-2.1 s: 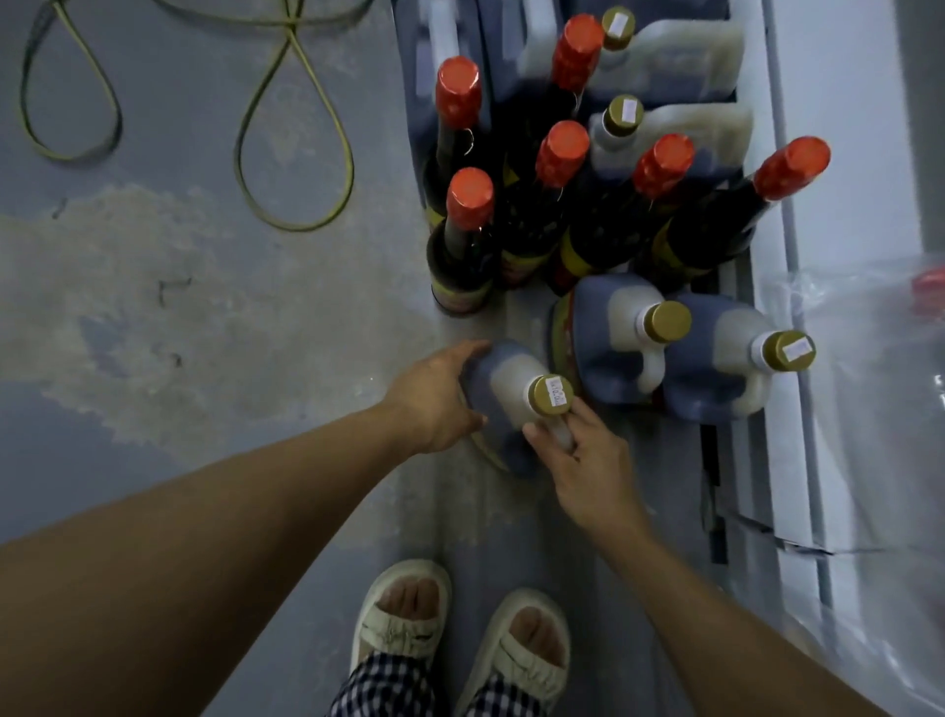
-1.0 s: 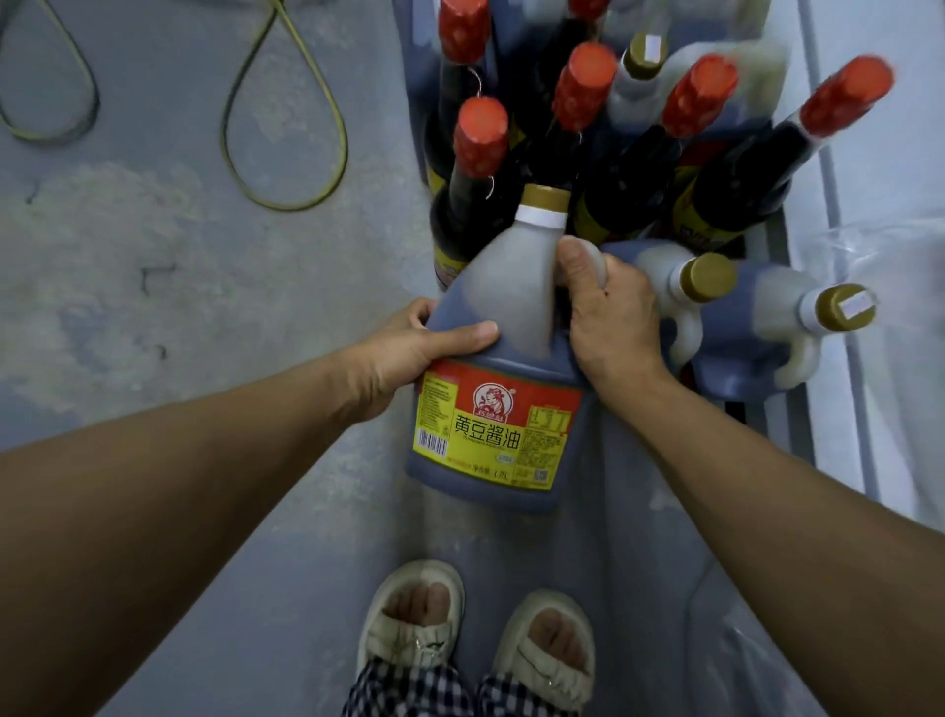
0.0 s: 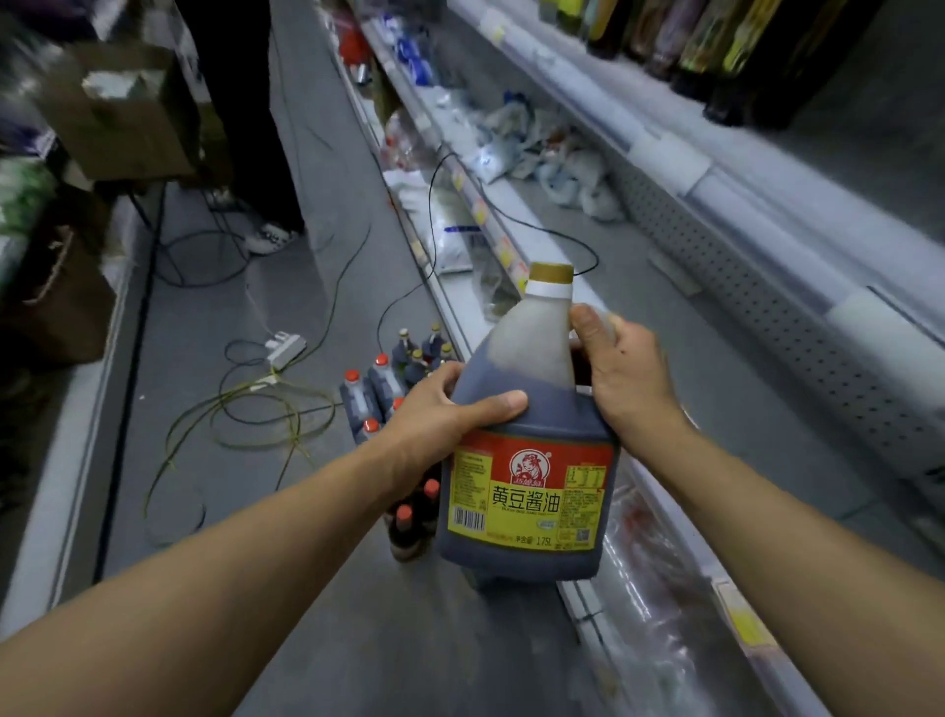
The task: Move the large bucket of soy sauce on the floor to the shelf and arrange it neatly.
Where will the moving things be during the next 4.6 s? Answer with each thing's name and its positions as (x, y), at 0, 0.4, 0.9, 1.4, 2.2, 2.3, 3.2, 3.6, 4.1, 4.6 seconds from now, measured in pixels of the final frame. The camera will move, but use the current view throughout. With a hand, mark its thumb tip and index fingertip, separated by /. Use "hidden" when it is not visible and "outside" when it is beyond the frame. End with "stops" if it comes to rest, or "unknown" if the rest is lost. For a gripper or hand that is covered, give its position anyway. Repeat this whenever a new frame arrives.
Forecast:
large soy sauce jug with gold cap: (532, 433) outside hidden hidden hidden hidden hidden hidden hidden hidden
left hand: (526, 402)/(496, 376) (930, 385)/(782, 318) unknown
right hand: (566, 296)/(559, 341) outside/(931, 304) unknown

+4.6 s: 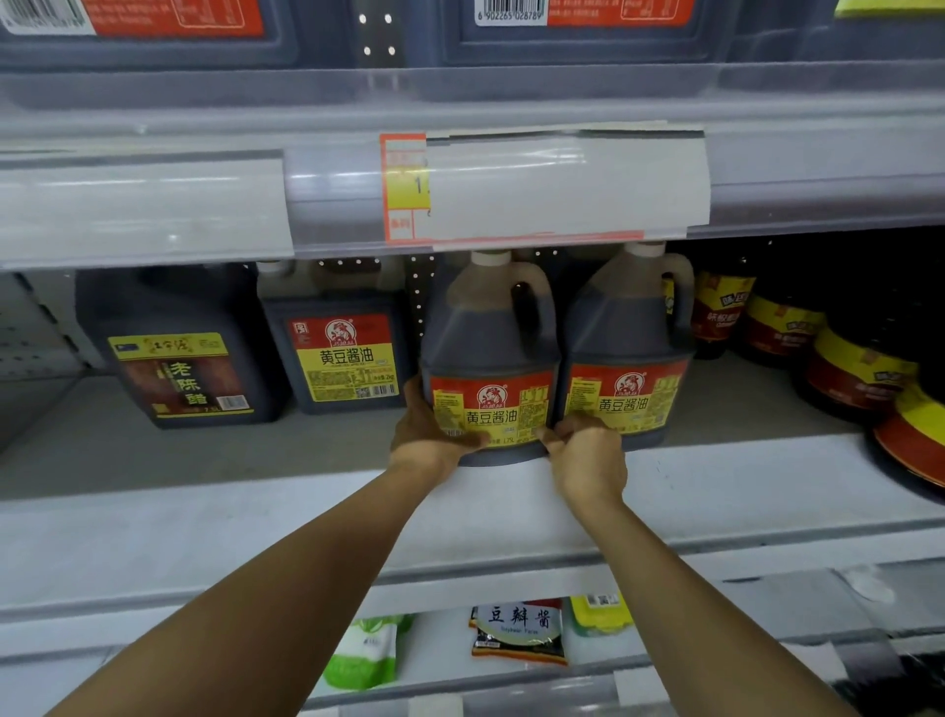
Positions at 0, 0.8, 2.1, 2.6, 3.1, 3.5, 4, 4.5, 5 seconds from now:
large soy sauce jug with gold cap: (490, 361) (473, 340) stops
left hand: (493, 436)/(423, 377) (371, 482)/(323, 447) outside outside outside outside outside outside outside
right hand: (543, 422)/(552, 434) (392, 498)/(410, 443) outside outside outside outside outside outside outside

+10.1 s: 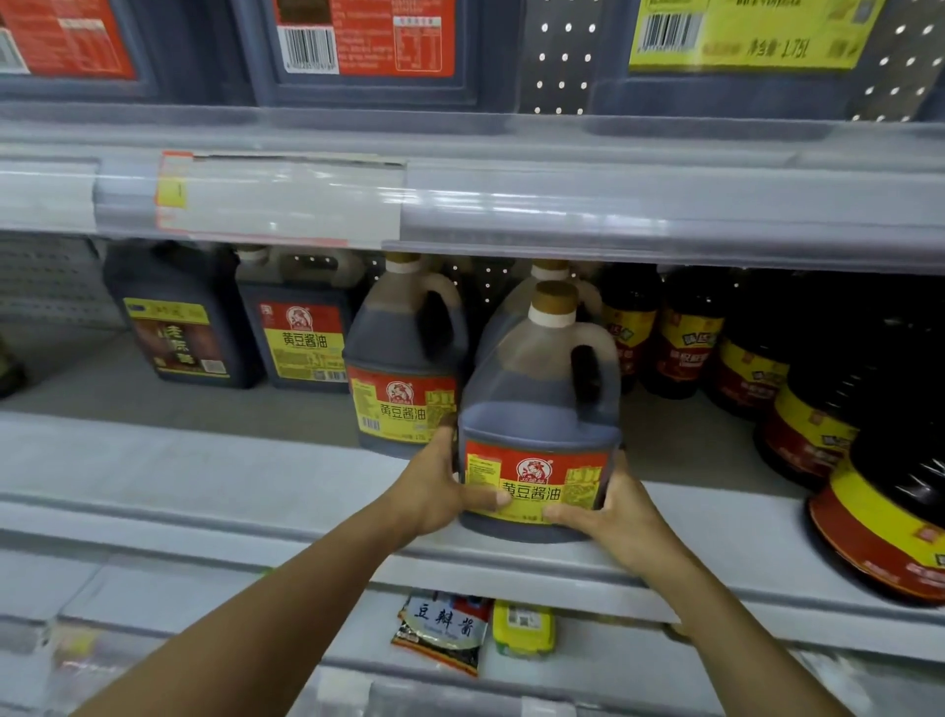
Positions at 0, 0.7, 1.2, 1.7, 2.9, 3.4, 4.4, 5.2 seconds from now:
left hand: (510, 498)/(482, 435) (511, 493)/(480, 436) (481, 492)/(450, 444) (222, 568)/(225, 513) outside outside outside outside
right hand: (539, 515)/(572, 456) (537, 511)/(572, 458) (533, 487)/(606, 430) (287, 557)/(373, 488) outside outside outside outside

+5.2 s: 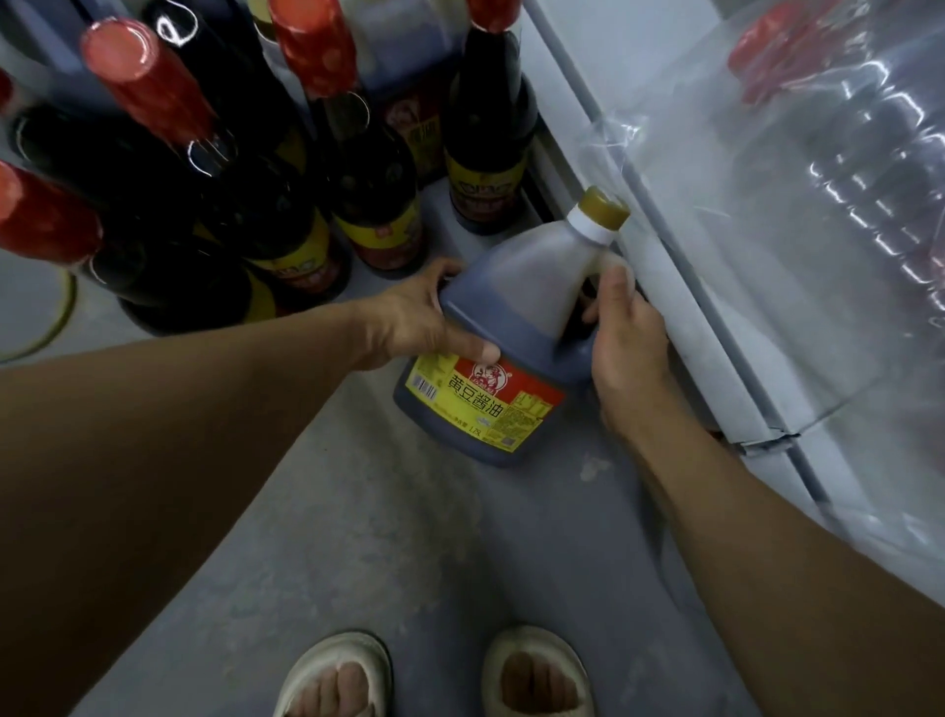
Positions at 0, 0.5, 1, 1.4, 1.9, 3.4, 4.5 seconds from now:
large soy sauce jug with gold cap: (505, 337) (493, 390) hidden hidden hidden hidden hidden
left hand: (496, 362)/(478, 277) (498, 467)/(446, 323) unknown
right hand: (610, 260)/(587, 310) (640, 188)/(596, 274) unknown

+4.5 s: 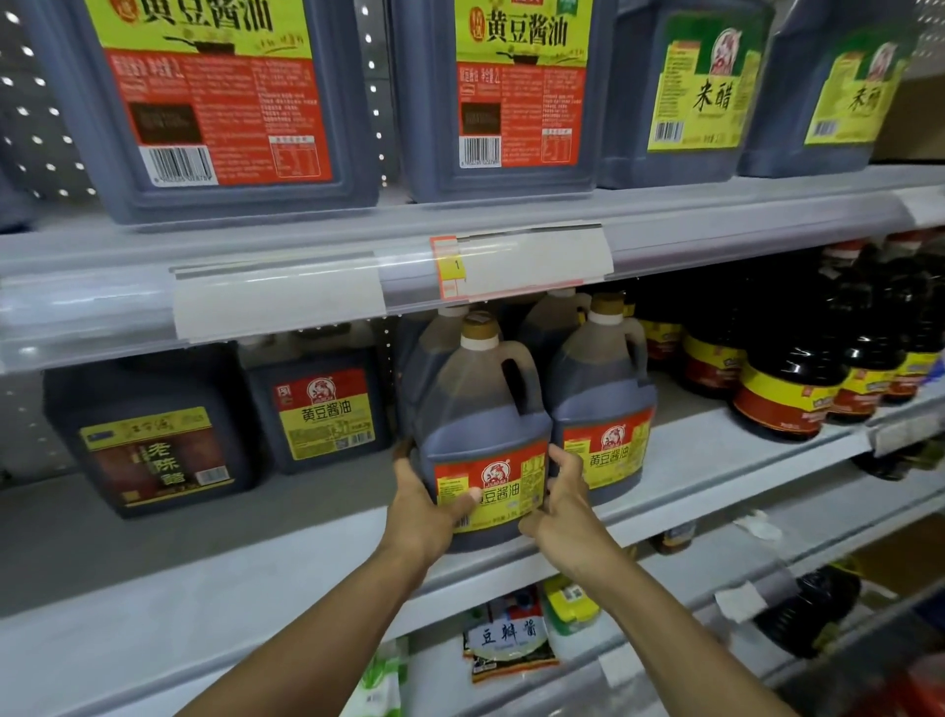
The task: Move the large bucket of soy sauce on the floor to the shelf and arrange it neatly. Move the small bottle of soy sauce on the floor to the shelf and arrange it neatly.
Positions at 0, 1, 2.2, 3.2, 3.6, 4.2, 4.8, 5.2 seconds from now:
large soy sauce jug with gold cap: (484, 439) (487, 437) (506, 446) hidden hidden hidden hidden hidden
left hand: (478, 493)/(430, 456) (486, 497)/(433, 461) (221, 658)/(152, 644) unknown
right hand: (521, 521)/(535, 438) (535, 539)/(545, 448) (289, 659)/(301, 561) unknown

